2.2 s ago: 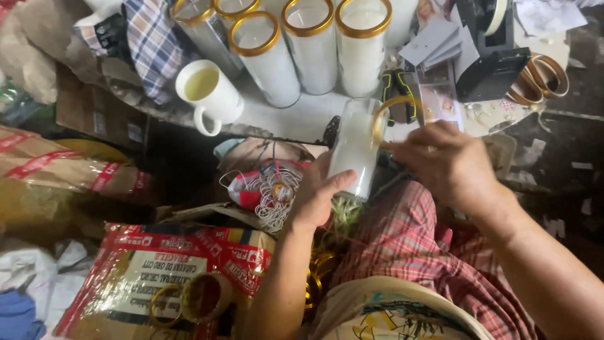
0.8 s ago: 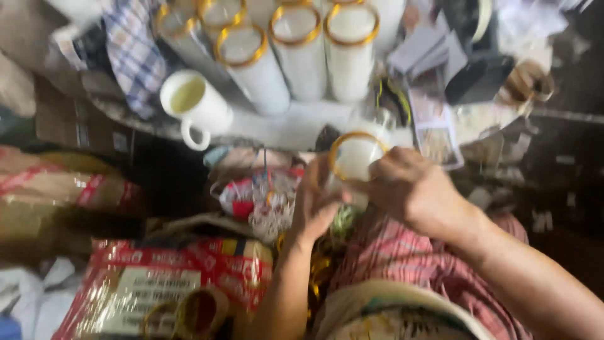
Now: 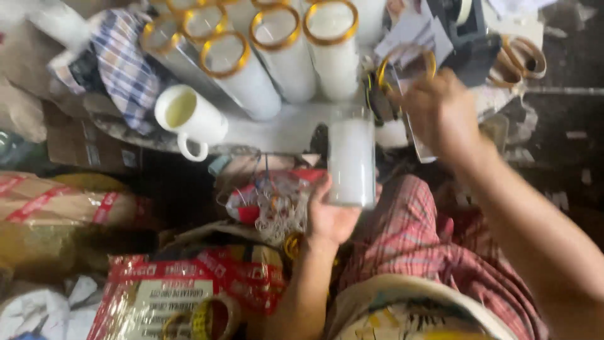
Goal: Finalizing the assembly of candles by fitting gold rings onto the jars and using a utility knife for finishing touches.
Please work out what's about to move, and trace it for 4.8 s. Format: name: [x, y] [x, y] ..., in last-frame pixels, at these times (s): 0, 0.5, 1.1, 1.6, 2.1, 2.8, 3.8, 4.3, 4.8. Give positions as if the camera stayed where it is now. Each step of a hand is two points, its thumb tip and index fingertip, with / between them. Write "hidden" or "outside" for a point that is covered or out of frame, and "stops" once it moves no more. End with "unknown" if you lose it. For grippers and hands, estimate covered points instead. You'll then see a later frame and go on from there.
white candle in glass jar: [352, 159] [344, 157] [340, 168] [331, 170] [333, 173] [331, 186] [341, 169] [338, 168] [338, 136]
gold ring: [407, 70] [348, 158] [348, 161] [376, 94] [348, 156] [357, 124] [399, 93] [354, 173] [423, 75]
left hand: [329, 172]/[356, 160] [308, 159]/[348, 147] [306, 168]/[344, 150] [303, 169]/[344, 162] [290, 162]/[345, 158] [301, 174]/[356, 178] [306, 168]/[353, 161] [304, 167]/[350, 154] [367, 165]/[330, 115]
right hand: [404, 109]/[404, 104] [365, 183]/[362, 186] [359, 190]/[348, 185] [375, 122]/[372, 122] [360, 185]/[361, 186] [368, 152]/[371, 149] [398, 120]/[389, 120] [368, 205]/[370, 206] [410, 103]/[407, 95]

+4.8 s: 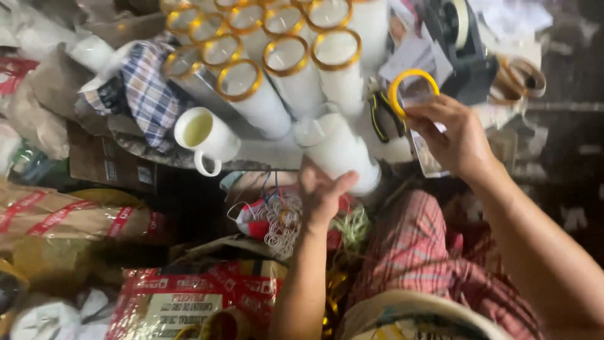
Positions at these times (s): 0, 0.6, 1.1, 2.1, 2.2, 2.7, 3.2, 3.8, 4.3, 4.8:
white candle in glass jar: [338, 151] [353, 120] [353, 123] [358, 116] stops
gold ring: [414, 93] [352, 94] [350, 99] [356, 94] stops
left hand: [365, 178]/[329, 132] [372, 128]/[322, 81] [369, 125]/[332, 84] [354, 160]/[341, 145] [411, 170]/[419, 161] [493, 112]/[488, 73] [506, 135]/[506, 113] [485, 152]/[465, 117] [444, 148]/[443, 143] [298, 125]/[300, 113]
right hand: [404, 119]/[401, 112] [362, 113]/[357, 105] [360, 119]/[353, 114] [521, 36]/[532, 12] [489, 48]/[505, 14] [552, 140]/[592, 112] [502, 81]/[506, 68] [488, 85]/[481, 66] [455, 152]/[440, 129] [505, 154]/[500, 134]

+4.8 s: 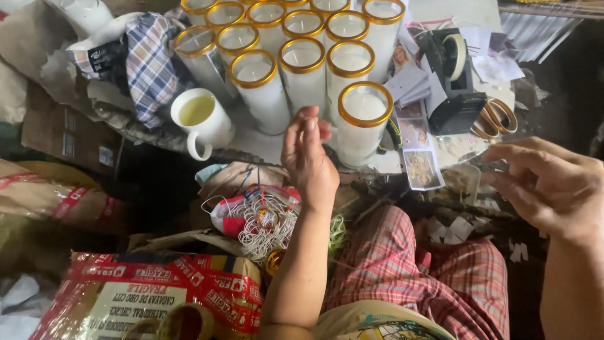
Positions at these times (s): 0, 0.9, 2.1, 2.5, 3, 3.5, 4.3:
left hand: [311, 123]/[314, 113] [394, 131]/[331, 93] [386, 133]/[327, 91] [384, 137]/[348, 87] [390, 134]/[331, 88] [383, 135]/[333, 89] [389, 145]/[345, 80]
right hand: [493, 178]/[491, 160] [447, 213]/[445, 191] [384, 165]/[380, 133] [405, 112]/[411, 107] [380, 134]/[378, 121] [405, 114]/[408, 119] [382, 128]/[384, 91]

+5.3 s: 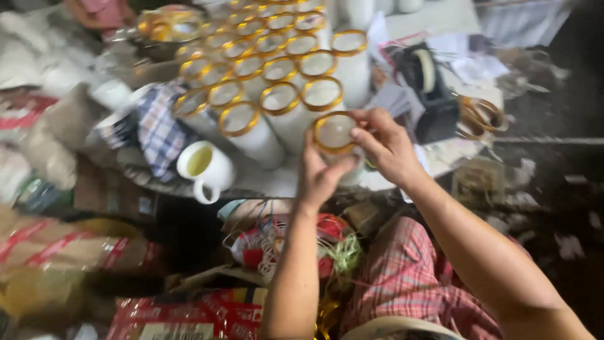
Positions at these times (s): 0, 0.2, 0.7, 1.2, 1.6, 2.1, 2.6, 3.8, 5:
left hand: [361, 160]/[336, 123] [343, 163]/[290, 140] [472, 173]/[463, 141] [474, 179]/[478, 161] [477, 183]/[465, 152] [433, 171]/[425, 152] [288, 159]/[285, 153] [367, 145]/[307, 127] [362, 156]/[311, 121]
right hand: [351, 132]/[352, 115] [411, 109]/[413, 95] [487, 114]/[508, 97] [502, 151]/[504, 137] [450, 118]/[444, 106] [429, 158]/[417, 127] [467, 195]/[463, 174] [446, 224]/[436, 214] [388, 134]/[393, 137]

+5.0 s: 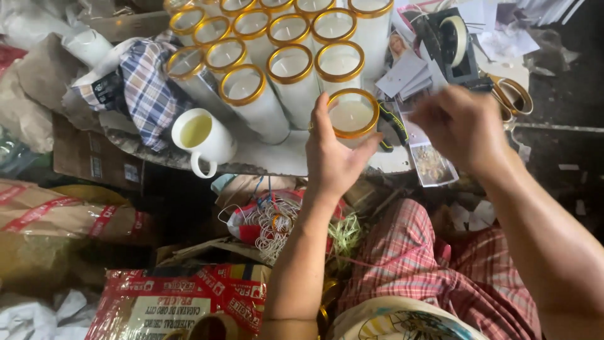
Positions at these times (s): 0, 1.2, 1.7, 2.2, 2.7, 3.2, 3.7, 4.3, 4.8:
white candle in glass jar: [352, 128] [348, 148] [326, 150] [295, 120] [297, 110] [301, 106] stops
gold ring: [351, 113] [346, 131] [324, 133] [288, 103] [290, 91] [290, 80] stops
left hand: [379, 136]/[326, 93] [357, 171]/[337, 99] [355, 163]/[305, 133] [329, 131]/[254, 118] [329, 119]/[264, 111] [335, 115]/[267, 109] outside outside outside
right hand: [410, 113]/[415, 116] [380, 135]/[365, 95] [382, 187]/[372, 153] [388, 252]/[383, 237] [391, 248]/[384, 234] [438, 212]/[436, 207] [425, 210]/[424, 210] [423, 205]/[419, 205] [426, 205]/[422, 204]

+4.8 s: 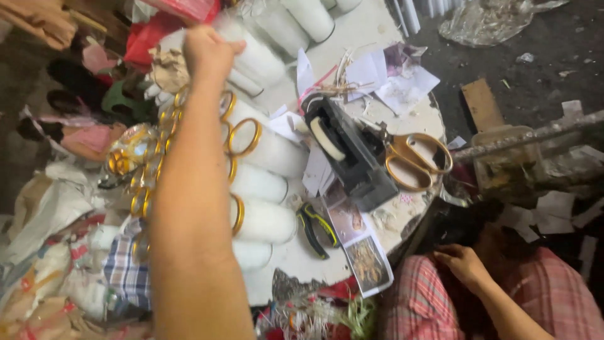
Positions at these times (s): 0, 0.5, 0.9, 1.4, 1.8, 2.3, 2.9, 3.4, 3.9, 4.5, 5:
white candle in glass jar: [249, 53] [230, 221] [245, 296] [237, 288] [237, 283] [236, 307] [236, 307] [236, 307] [236, 307] [236, 307] [234, 290]
gold ring: hidden hidden hidden hidden hidden hidden outside outside outside [384, 310] [466, 291]
gold ring: hidden hidden hidden hidden hidden hidden outside outside outside [208, 310] [204, 314]
left hand: [245, 45]/[226, 48] [192, 197]/[154, 201] [262, 283]/[239, 285] [289, 287]/[239, 256] [289, 284]/[250, 243] [301, 279]/[257, 256] outside outside outside [242, 304]/[239, 302] [292, 284]/[237, 265]
right hand: [435, 254]/[435, 249] [453, 259]/[458, 252] [455, 262]/[460, 251] [458, 265]/[468, 254] [457, 270]/[466, 261] [454, 275]/[457, 282] [446, 279]/[453, 268] [449, 280]/[450, 271] outside outside/[398, 331] [477, 328]/[471, 311]

